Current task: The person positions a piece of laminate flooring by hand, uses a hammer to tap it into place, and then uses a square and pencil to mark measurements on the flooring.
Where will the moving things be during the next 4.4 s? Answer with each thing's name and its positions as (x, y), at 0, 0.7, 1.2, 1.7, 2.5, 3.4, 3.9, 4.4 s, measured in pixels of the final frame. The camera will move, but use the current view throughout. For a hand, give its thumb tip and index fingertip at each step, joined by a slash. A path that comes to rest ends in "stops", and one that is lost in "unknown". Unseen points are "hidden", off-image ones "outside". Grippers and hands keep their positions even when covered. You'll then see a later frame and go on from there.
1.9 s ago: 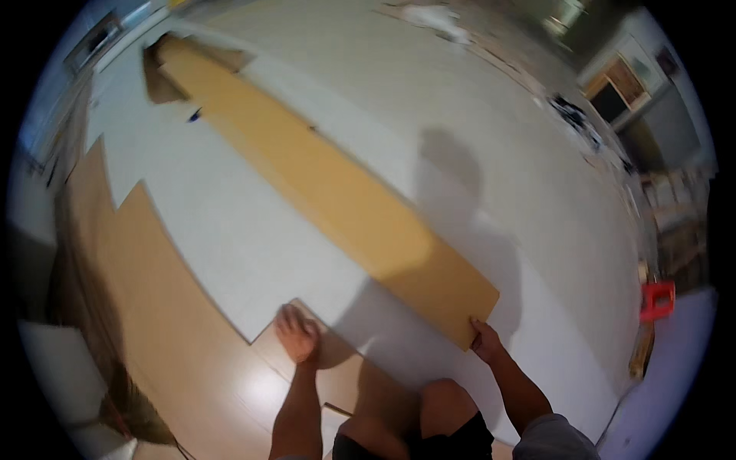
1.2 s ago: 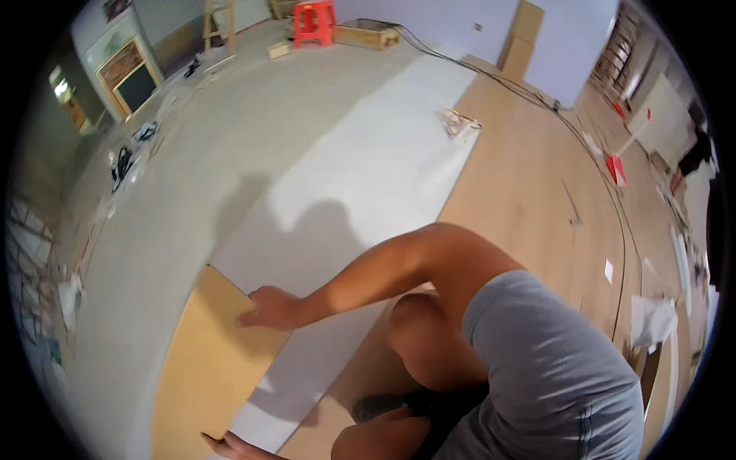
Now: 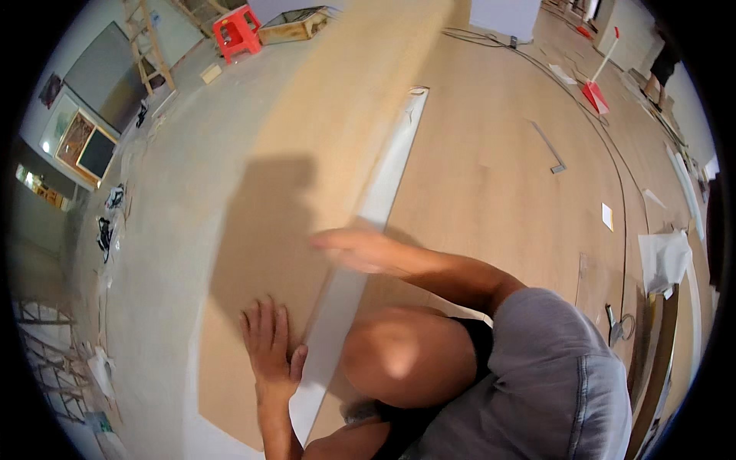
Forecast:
long laminate floor plank: (316, 161) (385, 232) (385, 219) (388, 203) (388, 188) (394, 134) stops
claw hammer: hidden (440, 242) (440, 242) (440, 242) (482, 181) (487, 111) stops
left hand: (289, 343)/(270, 313) (293, 372)/(297, 371) (302, 345)/(302, 343) (318, 321)/(320, 322) (320, 309)/(323, 321) (273, 278)/(267, 282) (373, 214)/(368, 213) (357, 280)/(354, 283)
right hand: (315, 242)/(301, 232) (415, 212)/(407, 217) (410, 182)/(413, 197) (450, 226)/(456, 222) (492, 199)/(499, 197) (455, 128)/(453, 117) (451, 117)/(449, 108) (522, 127)/(527, 124)

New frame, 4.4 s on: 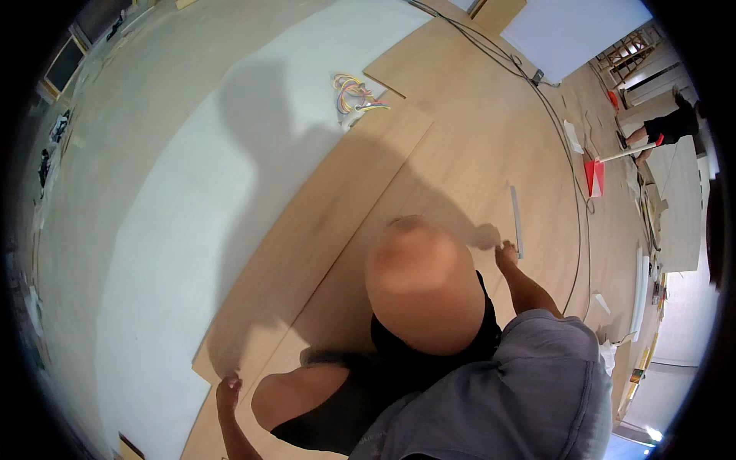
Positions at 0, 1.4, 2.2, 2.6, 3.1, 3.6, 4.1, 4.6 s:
long laminate floor plank: (316, 224) (346, 197) (346, 186) (348, 184) (341, 190) (334, 192) stops
metal try square: (516, 224) (516, 224) (516, 224) (516, 224) (516, 224) (508, 211) (477, 182) (363, 185)
left hand: (241, 380)/(239, 378) (298, 214)/(290, 217) (296, 211)/(287, 216) (295, 211)/(286, 218) (304, 202)/(293, 209) (366, 197)/(361, 189) (435, 176)/(431, 162) (342, 173)/(326, 169)
right hand: (494, 245)/(502, 240) (422, 121)/(421, 115) (420, 121)/(419, 115) (420, 121)/(419, 116) (425, 121)/(426, 113) (493, 198)/(501, 198) (468, 142)/(471, 150) (489, 100)/(482, 94)

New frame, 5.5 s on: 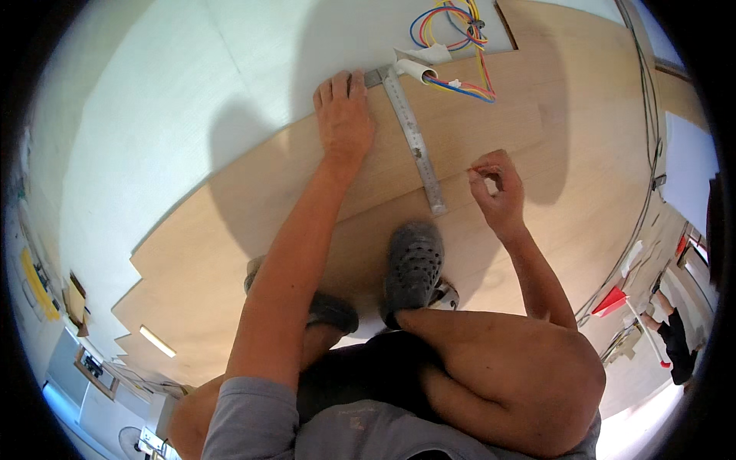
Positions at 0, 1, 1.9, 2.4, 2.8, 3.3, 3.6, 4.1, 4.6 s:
metal try square: (408, 124) (406, 127) (417, 128) (439, 160) (475, 168) (456, 103) (453, 95) (450, 92) (457, 113)
red pencil: (481, 170) (421, 102) (439, 151) (456, 201) (495, 190) (467, 123) (462, 125) (458, 129) (452, 70)
left hand: (362, 92)/(359, 72) (371, 93)/(361, 74) (371, 91)/(358, 75) (379, 133)/(372, 114) (412, 137)/(411, 116) (416, 145)/(427, 119) (419, 150)/(435, 125) (419, 154)/(435, 129) (420, 155)/(439, 130)
right hand: (473, 174)/(477, 164) (412, 102)/(410, 88) (444, 155)/(441, 146) (447, 210)/(455, 183) (473, 212)/(484, 197) (444, 147)/(457, 124) (440, 149)/(452, 126) (441, 153)/(451, 128) (447, 92)/(445, 68)

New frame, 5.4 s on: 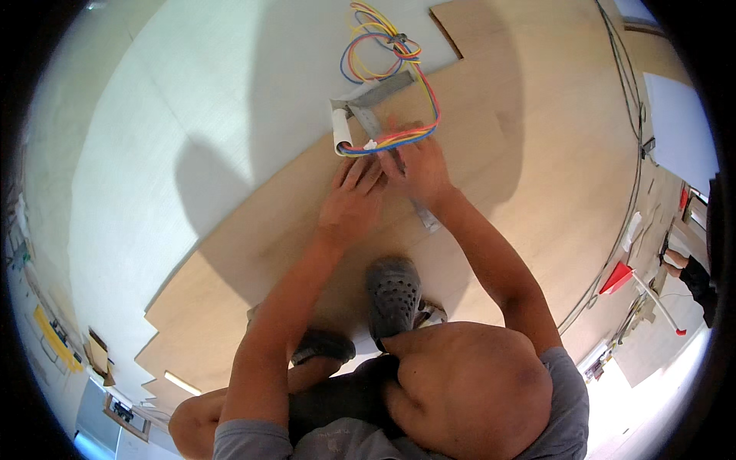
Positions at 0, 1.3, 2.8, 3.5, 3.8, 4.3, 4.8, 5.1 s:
long laminate floor plank: (297, 213) (297, 213) (293, 220) (283, 241) (261, 267) (209, 309) (208, 314) (209, 302)
metal try square: (389, 161) (377, 219) (406, 193) (413, 303) (418, 307) (472, 261) (484, 232) (451, 235)
red pencil: (393, 127) (380, 140) (418, 118) (408, 206) (423, 221) (473, 205) (506, 206) (489, 201)
left hand: (379, 195)/(386, 174) (385, 200)/(391, 187) (283, 203)/(255, 179) (277, 223)/(255, 203) (242, 252)/(231, 245) (185, 291)/(181, 281) (185, 252)/(183, 248) (322, 160)/(333, 139)
right hand: (386, 148)/(384, 129) (391, 152)/(394, 149) (405, 145)/(414, 132) (419, 234)/(416, 222) (423, 262)/(423, 246) (483, 227)/(476, 213) (476, 221)/(495, 206) (470, 225)/(478, 206)

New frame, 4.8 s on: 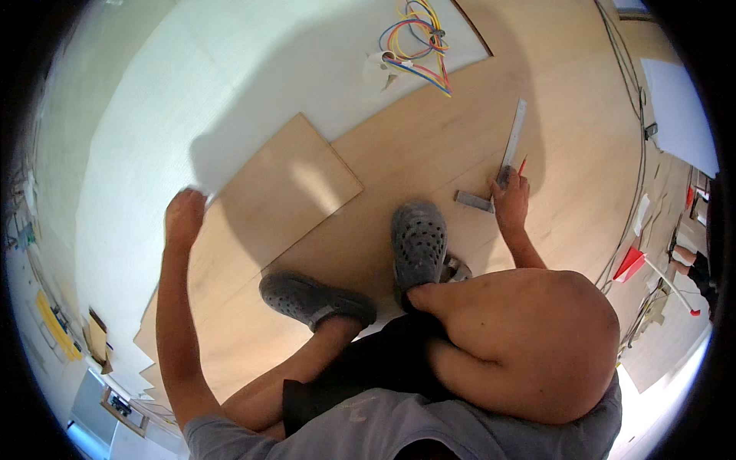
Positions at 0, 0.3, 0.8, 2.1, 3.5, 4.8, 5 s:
long laminate floor plank: (219, 270) (220, 249) stops
metal try square: (507, 167) (477, 165) (437, 143) (437, 143) (403, 119) (408, 124) (411, 125)
red pencil: (522, 168) (506, 160) (403, 103) hidden hidden hidden hidden
left hand: (203, 203)/(201, 200) (352, 111)/(363, 93) (366, 77)/(365, 63) (368, 76)/(365, 72) (371, 100)/(369, 88) (379, 93)/(373, 68) (383, 73)/(371, 54)
right hand: (495, 183)/(512, 168) (490, 185)/(497, 166) (403, 128)/(400, 112) (386, 74)/(392, 75) (432, 144)/(443, 131) (426, 142)/(438, 136) (424, 141)/(436, 134)

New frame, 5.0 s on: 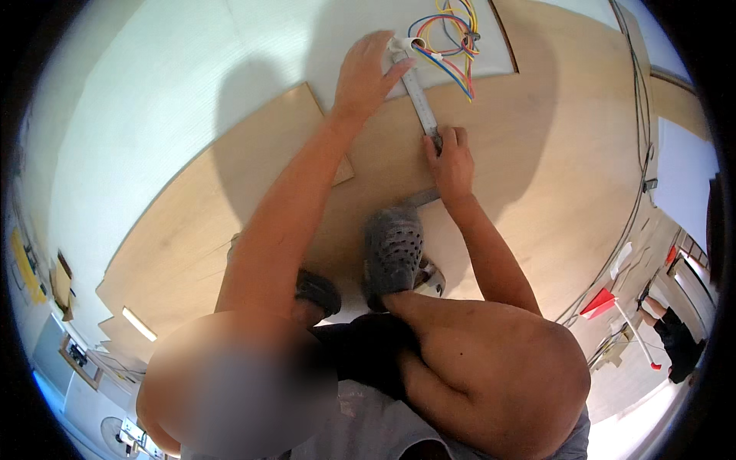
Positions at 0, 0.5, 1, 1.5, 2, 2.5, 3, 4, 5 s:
metal try square: (428, 121) (428, 121) (428, 121) (428, 121) (425, 124) (424, 124) (425, 123) (407, 112) (404, 107)
left hand: (404, 60)/(396, 38) (403, 19)/(395, 17) (408, 36)/(394, 30) (396, 131)/(412, 110) (394, 138)/(417, 117) (394, 127)/(409, 107) (391, 86)/(395, 81) (373, 43)/(379, 32) (371, 50)/(382, 37)
right hand: (426, 139)/(441, 134) (427, 142)/(440, 134) (424, 142)/(439, 137) (426, 139)/(438, 135) (420, 141)/(434, 137) (421, 142)/(434, 138) (421, 143)/(434, 140) (405, 135)/(422, 134) (403, 136)/(420, 136)

